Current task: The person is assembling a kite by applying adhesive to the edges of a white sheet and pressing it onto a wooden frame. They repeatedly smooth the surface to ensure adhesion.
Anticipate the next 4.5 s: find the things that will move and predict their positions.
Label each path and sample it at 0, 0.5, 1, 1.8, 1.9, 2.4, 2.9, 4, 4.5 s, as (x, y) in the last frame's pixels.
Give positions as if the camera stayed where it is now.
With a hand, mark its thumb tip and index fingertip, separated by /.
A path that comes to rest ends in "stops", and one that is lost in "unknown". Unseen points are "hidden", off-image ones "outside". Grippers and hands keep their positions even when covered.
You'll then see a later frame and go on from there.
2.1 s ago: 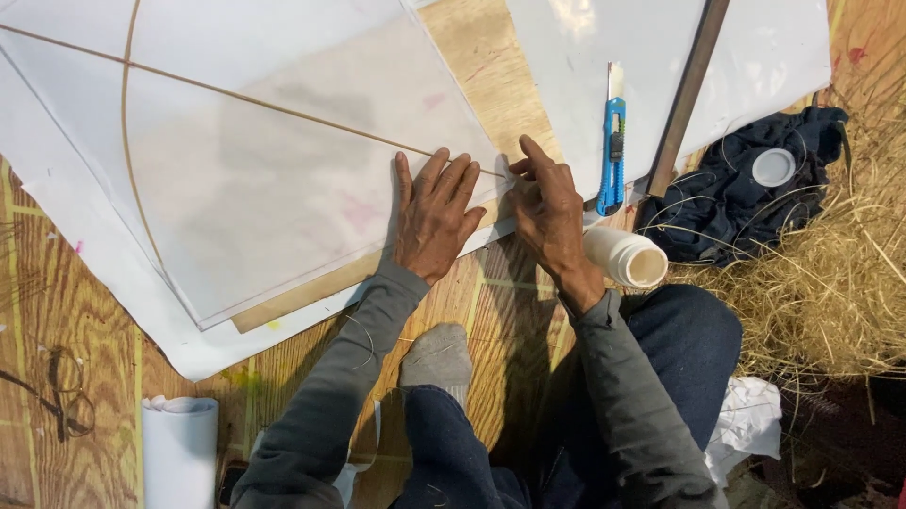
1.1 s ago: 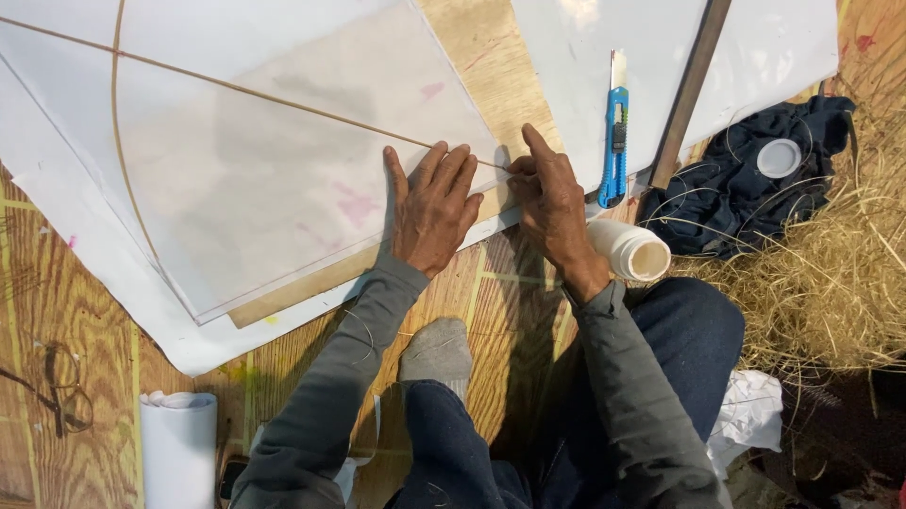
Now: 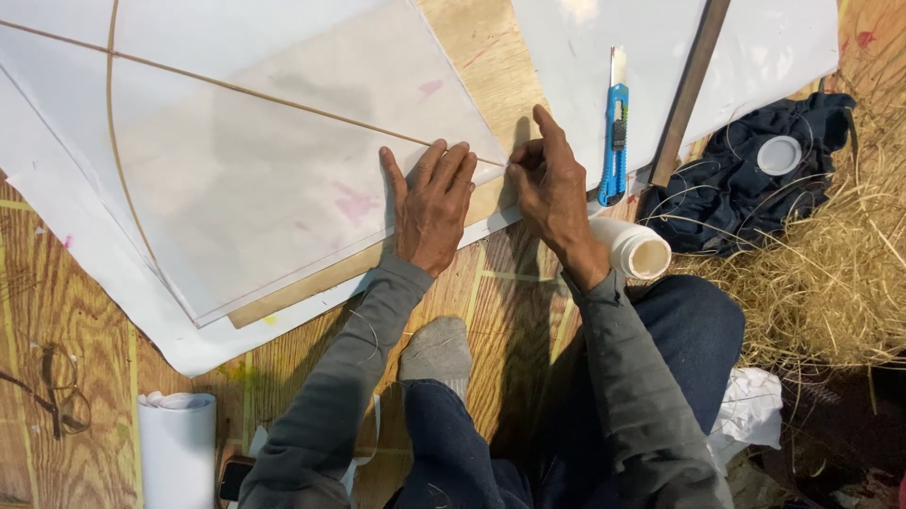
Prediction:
left hand: (473, 185)/(471, 157) (470, 184)/(472, 159) (470, 186)/(475, 155) (448, 203)/(439, 163) (445, 198)/(439, 163) (439, 195)/(439, 163) (437, 195)/(439, 163) (430, 197)/(435, 164) (430, 198)/(438, 161)
right hand: (514, 167)/(536, 108) (516, 163)/(556, 100) (514, 156)/(562, 100) (476, 229)/(474, 187) (475, 231)/(470, 189) (463, 236)/(459, 191) (523, 166)/(557, 124) (421, 94)/(439, 29) (434, 97)/(452, 34)

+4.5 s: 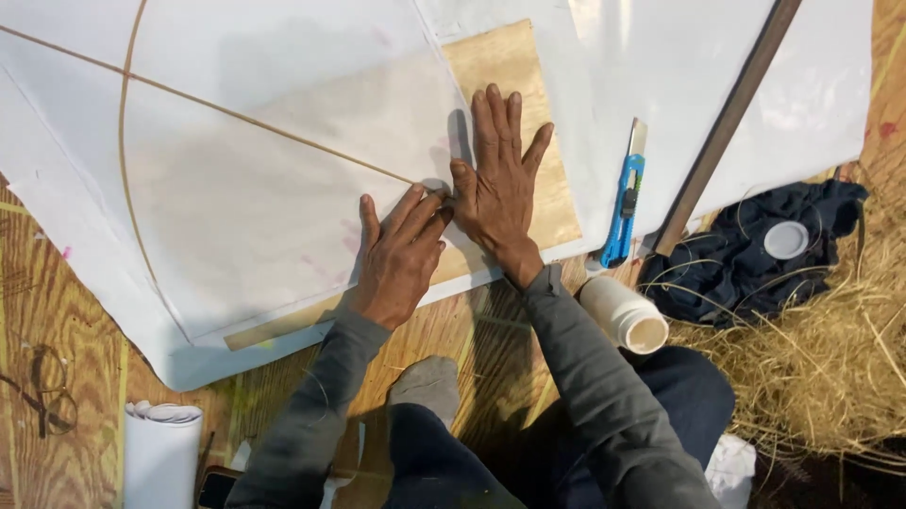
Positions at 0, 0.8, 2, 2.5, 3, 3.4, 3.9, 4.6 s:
white kite with bamboo frame: (266, 163) (266, 163) (266, 163) (266, 163) (266, 163) (266, 163) (300, 187) (369, 170)
left hand: (438, 245)/(450, 212) (439, 246)/(450, 215) (363, 274)/(364, 255) (361, 272)/(363, 255) (362, 271)/(362, 249) (357, 274)/(357, 252) (197, 323)/(175, 303) (288, 301)/(260, 279)
right hand: (455, 161)/(480, 97) (583, 158)/(589, 108) (410, 317)/(389, 283) (457, 287)/(458, 238) (382, 315)/(383, 263) (500, 259)/(519, 218) (524, 257)/(542, 216) (490, 266)/(497, 227)

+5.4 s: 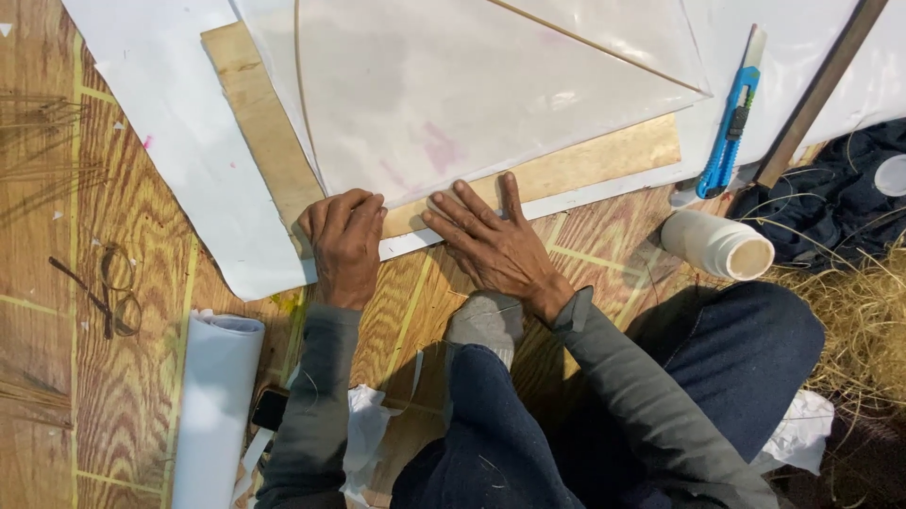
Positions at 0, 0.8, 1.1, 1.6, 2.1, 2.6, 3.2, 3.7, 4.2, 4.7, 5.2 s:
left hand: (384, 209)/(380, 198) (415, 252)/(401, 223) (424, 269)/(388, 227) (417, 262)/(374, 217) (423, 257)/(382, 212) (476, 245)/(441, 190) (506, 228)/(472, 174) (503, 230)/(473, 176) (496, 235)/(457, 178) (435, 244)/(387, 189) (390, 246)/(340, 203)
right hand: (446, 246)/(419, 214) (446, 238)/(423, 202) (446, 238)/(421, 203) (446, 242)/(425, 203) (484, 225)/(474, 178) (507, 208)/(515, 157) (518, 170)/(571, 119) (524, 148)/(622, 91) (587, 120)/(692, 75) (587, 123)/(687, 79) (619, 123)/(659, 86)

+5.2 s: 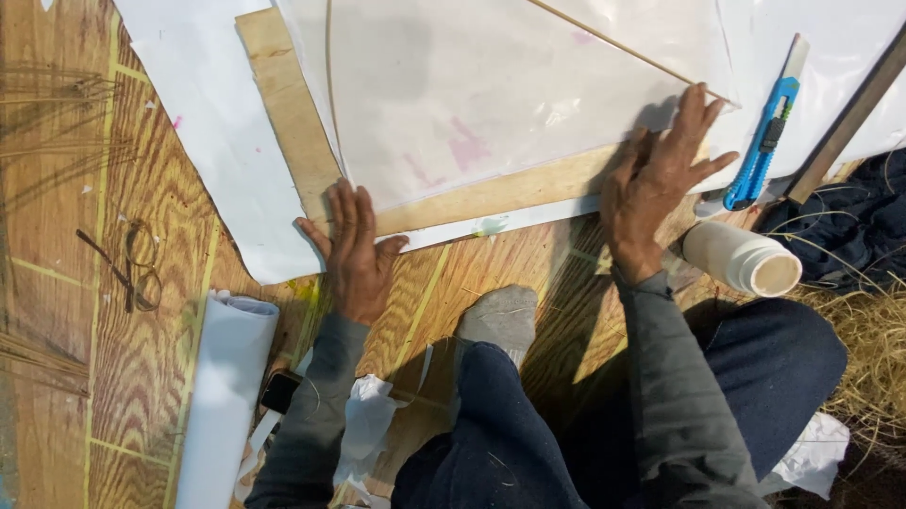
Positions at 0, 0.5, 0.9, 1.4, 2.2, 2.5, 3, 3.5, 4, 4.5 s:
left hand: (408, 238)/(361, 191) (362, 201)/(297, 175) (361, 202)/(299, 175) (361, 203)/(297, 179) (360, 203)/(299, 176) (362, 206)/(299, 179) (363, 207)/(300, 180) (361, 204)/(301, 178) (356, 208)/(301, 178) (430, 133)/(385, 88)
right hand: (649, 126)/(694, 90) (371, 198)/(405, 139) (406, 181)/(457, 122) (564, 137)/(678, 87) (406, 183)/(449, 123) (546, 147)/(645, 95) (510, 144)/(583, 96) (438, 174)/(486, 117) (593, 132)/(684, 98) (597, 134)/(675, 104)

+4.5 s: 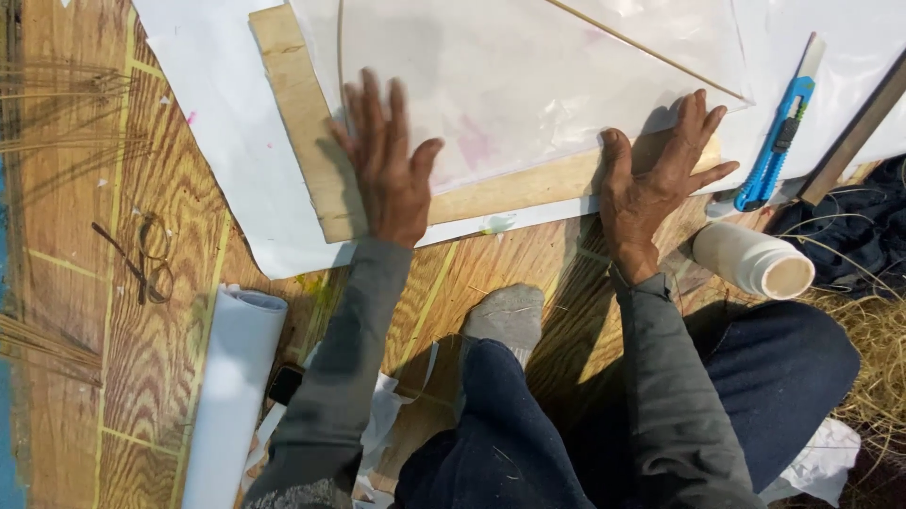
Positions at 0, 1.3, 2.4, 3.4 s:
white kite with bamboo frame: (505, 57) (501, 63) (451, 65) (448, 60)
left hand: (439, 129)/(395, 84) (442, 120)/(422, 81) (471, 177)/(424, 127) (471, 178)/(422, 131)
right hand: (607, 131)/(687, 101) (666, 115)/(779, 78) (486, 165)/(569, 102) (665, 49)/outside

